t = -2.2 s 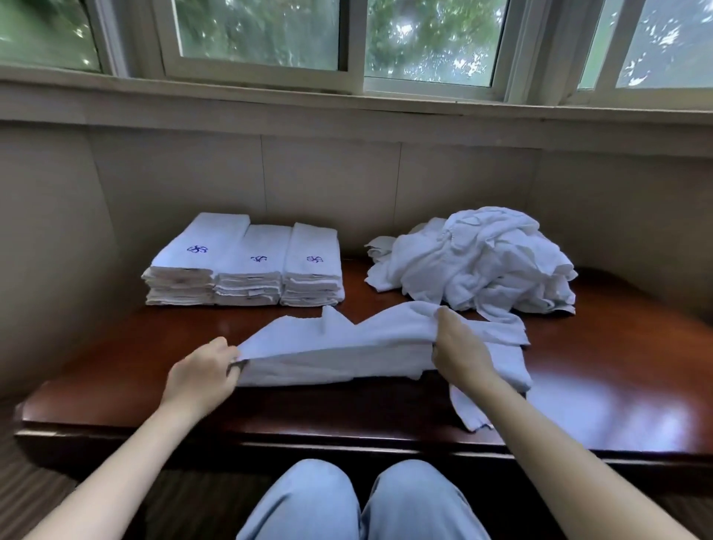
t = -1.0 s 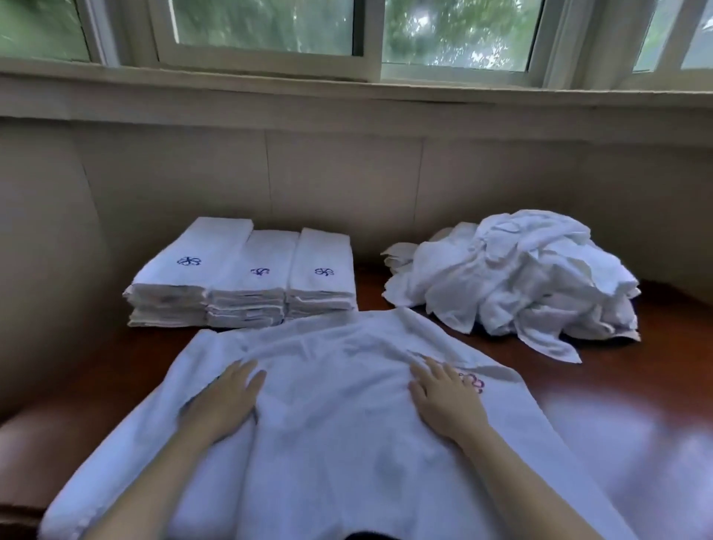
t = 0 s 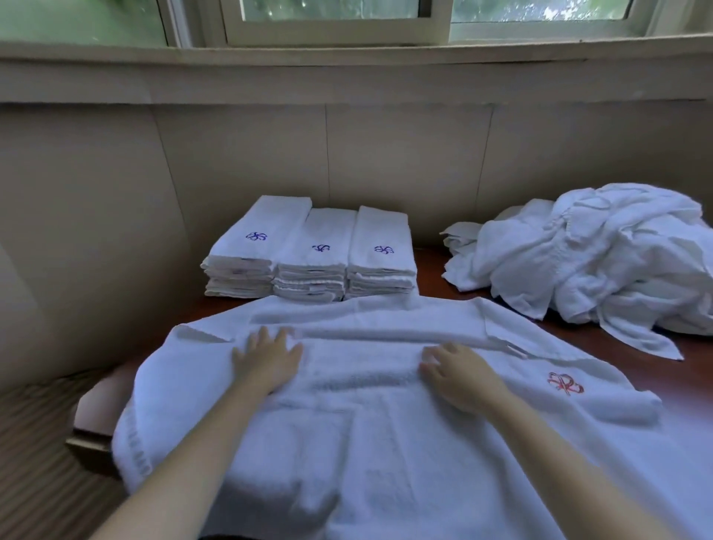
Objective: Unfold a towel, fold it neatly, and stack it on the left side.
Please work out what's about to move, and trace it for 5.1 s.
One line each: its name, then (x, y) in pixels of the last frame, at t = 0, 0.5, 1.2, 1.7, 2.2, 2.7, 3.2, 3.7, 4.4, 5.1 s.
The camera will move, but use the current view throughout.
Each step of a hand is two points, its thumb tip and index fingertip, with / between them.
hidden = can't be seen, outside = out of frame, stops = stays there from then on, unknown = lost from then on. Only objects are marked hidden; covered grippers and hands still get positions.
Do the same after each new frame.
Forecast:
white towel with red flower logo: (373, 412) (365, 391) (356, 376) (382, 414) (374, 414) (385, 405) (410, 417) (396, 416) (406, 419) (365, 406)
left hand: (295, 341)/(282, 328) (231, 324)/(223, 310) (188, 302)/(206, 291) (198, 365)/(208, 358) (435, 362)/(429, 344) (461, 352)/(463, 354) (483, 360)/(481, 356) (483, 403)/(506, 386) (277, 354)/(291, 327) (194, 334)/(209, 314)
right hand: (424, 361)/(427, 350) (435, 319)/(429, 315) (486, 282)/(477, 273) (507, 377)/(503, 353) (576, 393)/(575, 398) (567, 334)/(559, 335) (617, 312)/(619, 313) (599, 348)/(606, 333) (518, 367)/(518, 348) (405, 328)/(404, 310)

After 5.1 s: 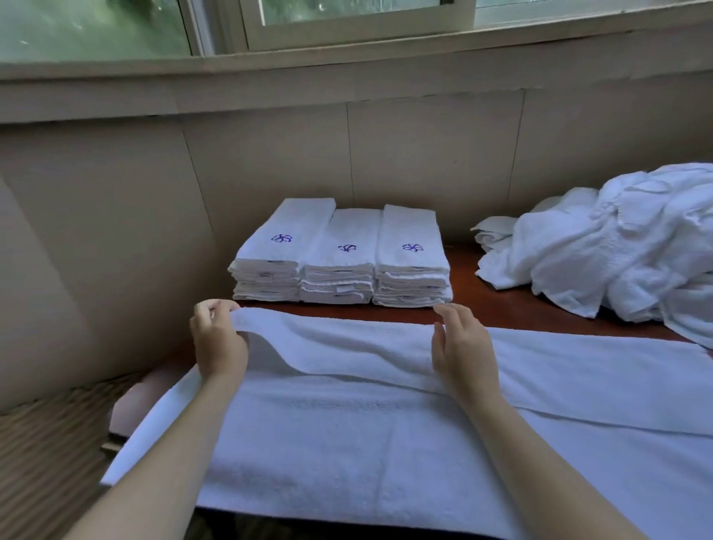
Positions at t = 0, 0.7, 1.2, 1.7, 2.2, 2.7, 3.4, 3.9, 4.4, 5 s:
white towel with red flower logo: (401, 412) (397, 412) (404, 409) (403, 403) (408, 400) (436, 411) (400, 357) (438, 364) (452, 380) (469, 382)
left hand: (223, 337)/(237, 317) (325, 350)/(314, 333) (404, 342)/(396, 319) (259, 332)/(238, 321) (314, 376)/(313, 350) (180, 455)/(203, 440) (227, 319)/(223, 327) (431, 328)/(435, 319) (429, 328)/(432, 340) (442, 336)/(444, 328)
right hand: (441, 328)/(439, 309) (396, 369)/(412, 382) (422, 356)/(442, 328) (425, 353)/(443, 328) (436, 357)/(443, 362) (340, 444)/(326, 432) (389, 318)/(406, 322) (602, 354)/(604, 349) outside (646, 355)/(644, 345)

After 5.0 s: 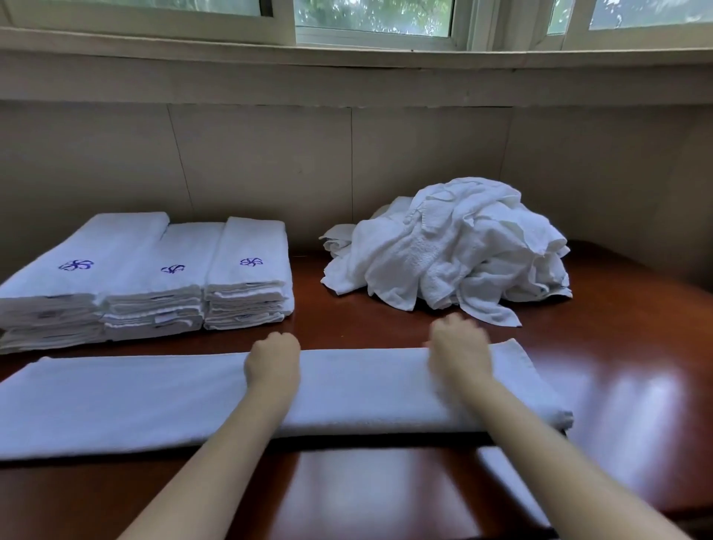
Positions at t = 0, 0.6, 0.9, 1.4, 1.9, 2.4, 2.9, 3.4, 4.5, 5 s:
white towel with red flower logo: (301, 395) (306, 397) (298, 391) (309, 395) (266, 391) (275, 392) (332, 390) (371, 388) (408, 384) (414, 381)
left hand: (272, 354)/(279, 343) (254, 370)/(262, 344) (102, 376)/(109, 353) (239, 370)/(241, 352) (248, 366)/(239, 348) (226, 361)/(213, 346) (97, 378)/(58, 378) (224, 346)/(243, 336) (331, 373)/(280, 351) (310, 354)/(290, 350)
right hand: (438, 338)/(438, 329) (270, 368)/(284, 343) (269, 370)/(268, 345) (245, 372)/(251, 351) (507, 376)/(510, 355) (343, 370)/(356, 348) (248, 377)/(254, 357) (350, 369)/(345, 360) (515, 348)/(538, 342) (315, 419)/(321, 351)

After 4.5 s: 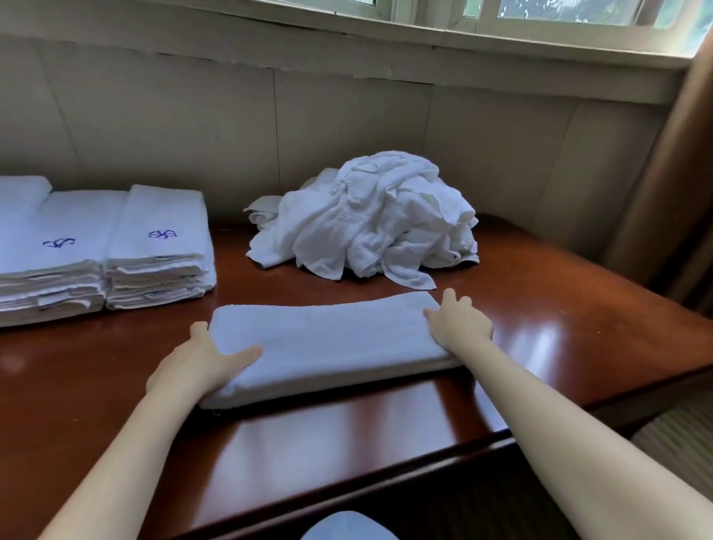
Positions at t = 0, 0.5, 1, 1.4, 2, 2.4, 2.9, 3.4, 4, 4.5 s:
white towel with red flower logo: (334, 347) (341, 342) (254, 309) (303, 374) (305, 374) (314, 375) (274, 376) (62, 188) (88, 230) (96, 234)
left hand: (256, 344)/(200, 326) (232, 325)/(211, 325) (188, 347)/(218, 321) (203, 352)/(202, 358) (227, 342)/(221, 341) (242, 408)/(251, 393) (196, 400)/(225, 349) outside (19, 235)/outside (57, 240)/(44, 228)
right hand: (429, 308)/(449, 301) (239, 389)/(243, 321) (331, 183)/(307, 193) (406, 305)/(427, 300) (361, 315)/(360, 293) (398, 312)/(436, 306) (312, 336)/(329, 301) (82, 136)/(103, 97) (112, 218)/(118, 215) (116, 222)/(123, 206)

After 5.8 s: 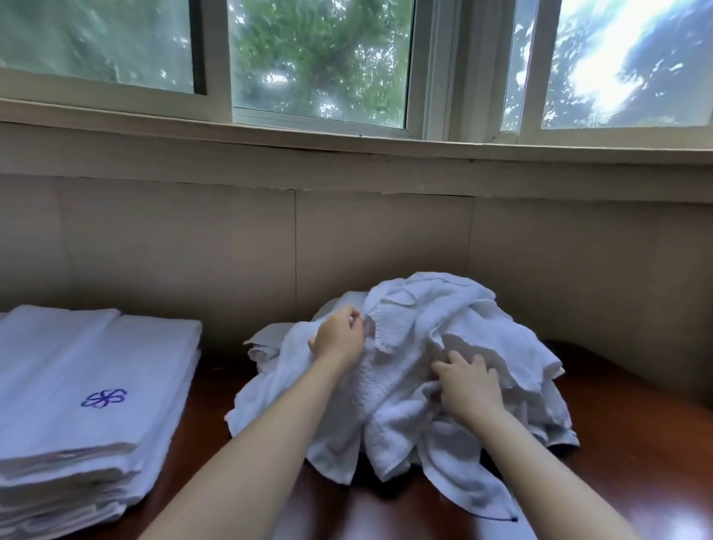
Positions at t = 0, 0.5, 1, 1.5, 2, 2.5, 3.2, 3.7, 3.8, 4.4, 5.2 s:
white towel with red flower logo: (384, 367) (386, 368) (329, 524) outside outside outside outside outside outside outside outside
left hand: (360, 314)/(361, 322) (337, 394)/(340, 405) outside outside outside outside outside outside outside outside outside
right hand: (446, 386)/(435, 374) (411, 392)/(429, 351) outside outside outside outside outside/(389, 535) outside outside outside outside

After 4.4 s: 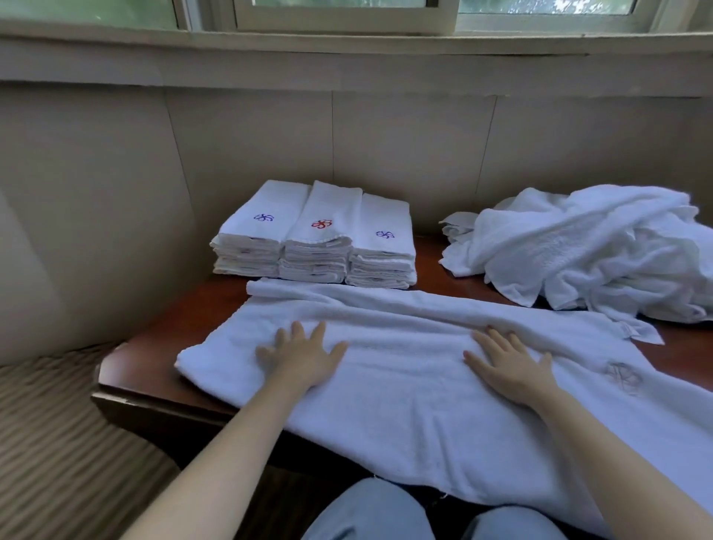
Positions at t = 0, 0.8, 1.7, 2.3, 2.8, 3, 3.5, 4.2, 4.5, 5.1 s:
white towel with red flower logo: (446, 390) (415, 381) (396, 379) (400, 347) (408, 375) (403, 375) (407, 377) (382, 375) (410, 379) (434, 368)
left hand: (344, 340)/(320, 323) (319, 339)/(302, 311) (289, 290)/(300, 279) (291, 246)/(285, 249) (277, 327)/(249, 300) (261, 327)/(232, 303) (230, 289)/(232, 290) (239, 294)/(238, 278) (398, 316)/(399, 310) (603, 397)/(596, 364)
right hand: (465, 352)/(472, 332) (430, 351)/(432, 330) (486, 305)/(478, 294) (525, 267)/(526, 251) (547, 352)/(543, 351) (546, 354)/(543, 352) (471, 353)/(465, 344) (393, 334)/(401, 340) (500, 333)/(500, 332) (648, 327)/(636, 351)

